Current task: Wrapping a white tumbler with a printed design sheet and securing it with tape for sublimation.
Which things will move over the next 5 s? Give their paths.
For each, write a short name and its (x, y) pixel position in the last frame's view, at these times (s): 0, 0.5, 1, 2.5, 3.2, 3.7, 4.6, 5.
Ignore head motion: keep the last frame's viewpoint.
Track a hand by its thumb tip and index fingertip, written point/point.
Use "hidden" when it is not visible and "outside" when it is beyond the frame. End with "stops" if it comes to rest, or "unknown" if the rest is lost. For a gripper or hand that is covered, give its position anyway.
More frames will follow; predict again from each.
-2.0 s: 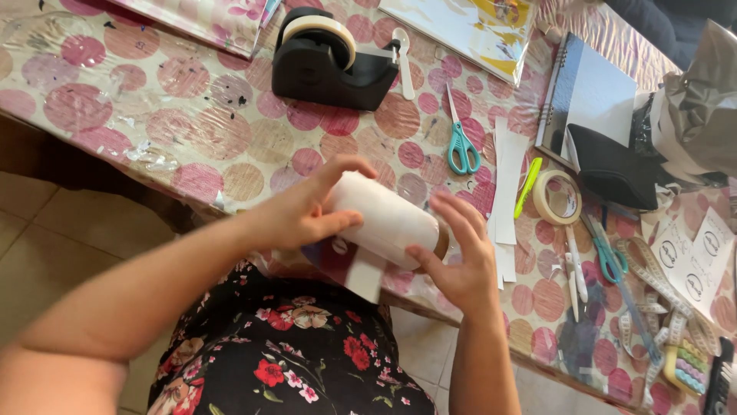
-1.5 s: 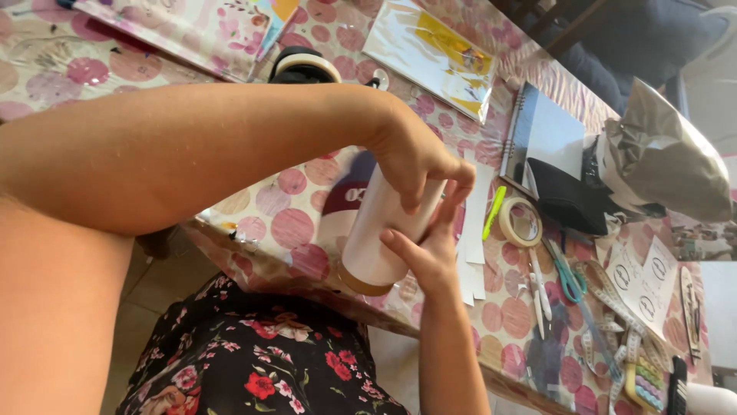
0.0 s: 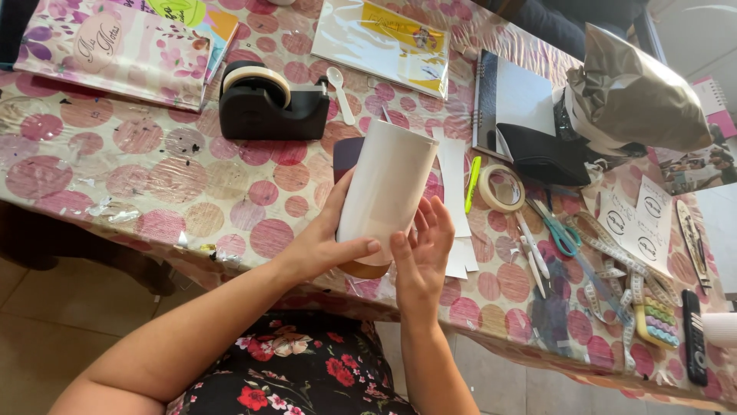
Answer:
white tumbler with cork base: (385, 198) (388, 198) (383, 196) (382, 182) outside outside (334, 17) (341, 39)
printed design sheet with white back: (380, 193) (382, 191) (379, 189) (378, 176) outside outside (334, 13) (341, 37)
small piece of tape: hidden hidden hidden hidden hidden hidden (374, 100) (352, 101)
left hand: (380, 250)/(361, 167) (365, 235)/(355, 164) (373, 245)/(359, 163) (372, 238)/(353, 150) outside (321, 8)/outside (348, 62)/(296, 3) (343, 90)/(293, 26)
right hand: (399, 236)/(438, 200) (400, 244)/(424, 206) (392, 240)/(421, 202) (376, 239)/(419, 190) (325, 93)/(319, 83) (328, 80)/(330, 88) (376, 107)/(374, 98) (352, 109)/(355, 104)

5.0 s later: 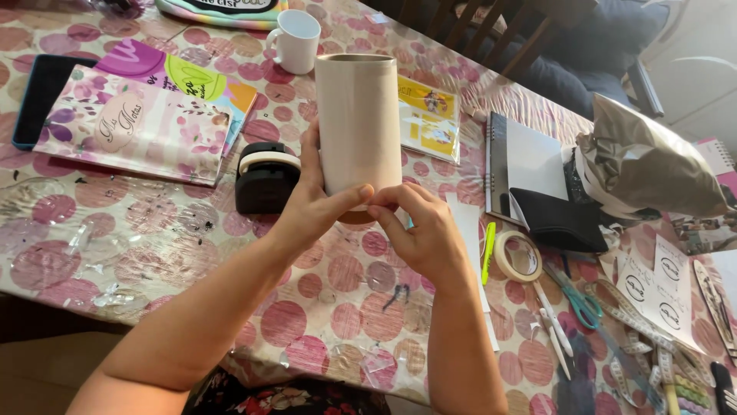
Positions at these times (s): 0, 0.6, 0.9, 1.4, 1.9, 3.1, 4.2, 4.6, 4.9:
white tumbler with cork base: (359, 133) (357, 132) (357, 131) (359, 138) (368, 149) (419, 187) (407, 182) (406, 181) (388, 186)
printed design sheet with white back: (359, 130) (357, 131) (357, 131) (359, 136) (366, 149) (401, 167) (400, 179) (401, 178) (386, 186)
left hand: (360, 183)/(312, 116) (366, 188)/(316, 118) (366, 190)/(316, 118) (365, 196)/(317, 122) (383, 206)/(328, 126) (380, 214)/(343, 133) (378, 207)/(368, 215) (379, 208)/(392, 193) (372, 195)/(379, 167)
right hand: (371, 208)/(374, 203) (370, 205)/(377, 204) (366, 205)/(378, 206) (384, 205)/(414, 206) (388, 183)/(407, 151) (425, 185)/(427, 151) (396, 190)/(408, 153) (400, 188)/(410, 152) (393, 185)/(396, 148)

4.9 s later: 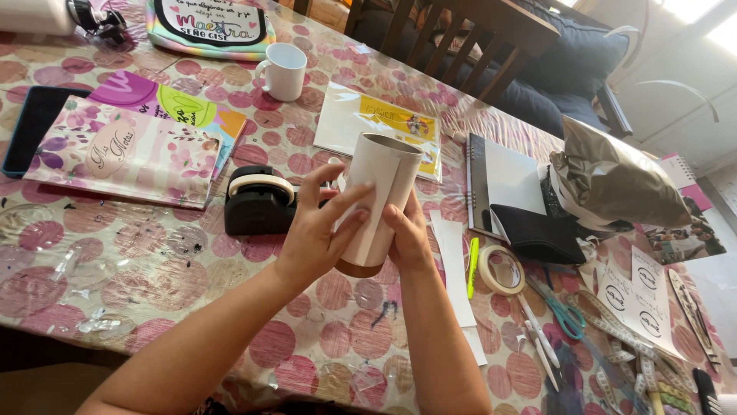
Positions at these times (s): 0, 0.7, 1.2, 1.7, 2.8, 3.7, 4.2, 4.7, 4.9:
white tumbler with cork base: (377, 204) (361, 210) (362, 239) (372, 316) (351, 320) stops
printed design sheet with white back: (375, 204) (361, 210) (362, 239) (370, 315) (349, 320) stops
left hand: (363, 212)/(367, 186) (361, 200)/(341, 150) (356, 235)/(323, 154) (350, 309)/(351, 302) (326, 334)/(325, 324) (331, 331)/(327, 328) (333, 330)/(327, 328) stops
right hand: (382, 203)/(383, 168) (368, 211)/(370, 171) (364, 238)/(363, 194) (360, 321)/(345, 276) (383, 337)/(390, 338) (383, 339)/(390, 340) (384, 337)/(392, 339) stops

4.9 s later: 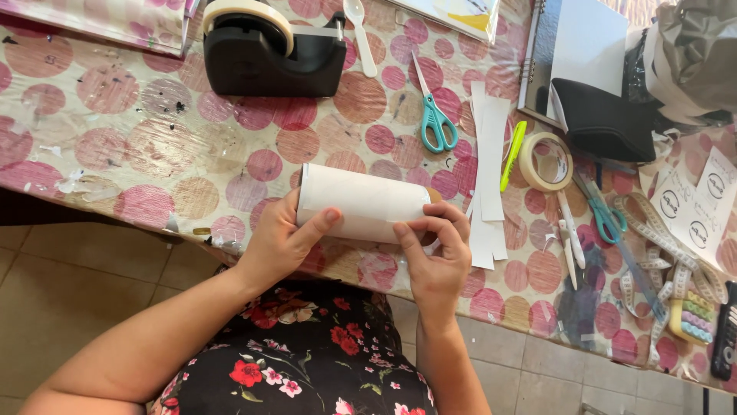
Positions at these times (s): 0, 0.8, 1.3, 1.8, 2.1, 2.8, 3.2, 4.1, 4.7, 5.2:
white tumbler with cork base: (367, 206) (366, 204) (366, 202) (364, 202) (365, 202) (367, 204) (368, 203) (366, 203) (365, 205) outside
printed design sheet with white back: (364, 205) (361, 203) (361, 202) (361, 202) (361, 202) (363, 203) (365, 203) (362, 202) (361, 204) outside
left hand: (340, 209)/(333, 211) (331, 204)/(321, 209) (335, 201)/(324, 204) (335, 203)/(325, 204) (338, 204)/(327, 203) (351, 211)/(342, 203) (349, 210)/(343, 202) (346, 210)/(340, 197) (347, 209)/(342, 197) (281, 6)/(237, 10)
right hand: (398, 224)/(411, 225) (400, 231)/(433, 206) (404, 228)/(419, 219) (409, 222)/(419, 221) (413, 219)/(423, 210) (396, 215)/(419, 196) (412, 213)/(421, 197) (400, 230)/(420, 204) (419, 217)/(434, 193) (382, 62)/(376, 40)

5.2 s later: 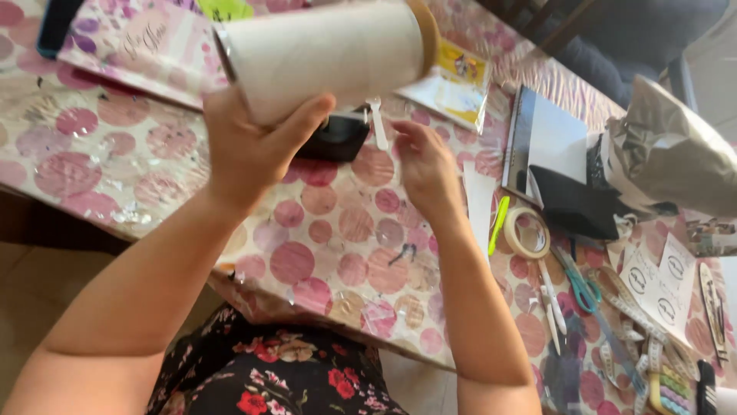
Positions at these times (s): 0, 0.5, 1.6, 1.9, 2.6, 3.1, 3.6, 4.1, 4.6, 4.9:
white tumbler with cork base: (327, 58) (350, 24) (384, 19) (425, 103) (424, 164) (419, 164) (415, 164) (417, 168) (346, 22) outside
printed design sheet with white back: (325, 59) (362, 19) (399, 23) (423, 103) (423, 164) (418, 164) (416, 164) (417, 168) (356, 20) outside
small piece of tape: hidden hidden hidden (489, 143) (427, 181) (424, 181) (421, 182) (438, 188) hidden hidden
left hand: (345, 100)/(313, 99) (358, 58)/(337, 68) (387, 63)/(372, 47) (421, 122)/(407, 106) (423, 182)/(409, 175) (419, 183)/(405, 179) (413, 186)/(400, 179) (414, 183)/(405, 175) (374, 80)/(316, 83) (316, 38)/(309, 46)
right hand: (400, 139)/(396, 124) (355, 106)/(361, 110) (393, 131)/(402, 126) (482, 173)/(494, 145) (429, 181)/(439, 189) (429, 180)/(440, 186) (424, 183)/(458, 184) (442, 183)/(461, 189) (411, 153)/(415, 149) (355, 103)/(355, 105)

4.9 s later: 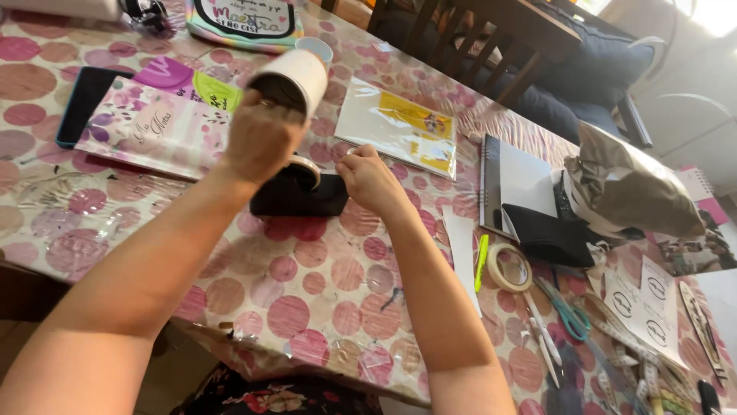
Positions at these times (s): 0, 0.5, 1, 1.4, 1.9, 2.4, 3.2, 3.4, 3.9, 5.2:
white tumbler with cork base: (290, 85) (329, 114) (332, 133) (379, 162) (387, 199) (386, 202) (383, 201) (387, 202) (383, 205) (335, 122)
printed design sheet with white back: (295, 77) (321, 96) (349, 130) (376, 162) (387, 199) (386, 202) (383, 201) (386, 202) (382, 204) hidden
small piece of tape: hidden hidden hidden (466, 203) (424, 221) (421, 219) (411, 219) (416, 220) hidden hidden
left hand: (301, 118)/(295, 124) (335, 139)/(335, 145) (343, 152)/(341, 154) (370, 186)/(353, 177) (378, 220)/(363, 213) (376, 223)/(360, 218) (379, 225)/(364, 219) (381, 227)/(366, 219) (380, 222)/(367, 215) (338, 144)/(340, 148)
right hand: (337, 166)/(338, 167) (353, 173)/(355, 175) (368, 194)/(370, 194) (470, 204)/(470, 203) (427, 221)/(433, 224) (427, 219)/(433, 224) (415, 220)/(446, 218) (419, 218)/(459, 210) (437, 219)/(458, 211) (357, 183)/(359, 185)

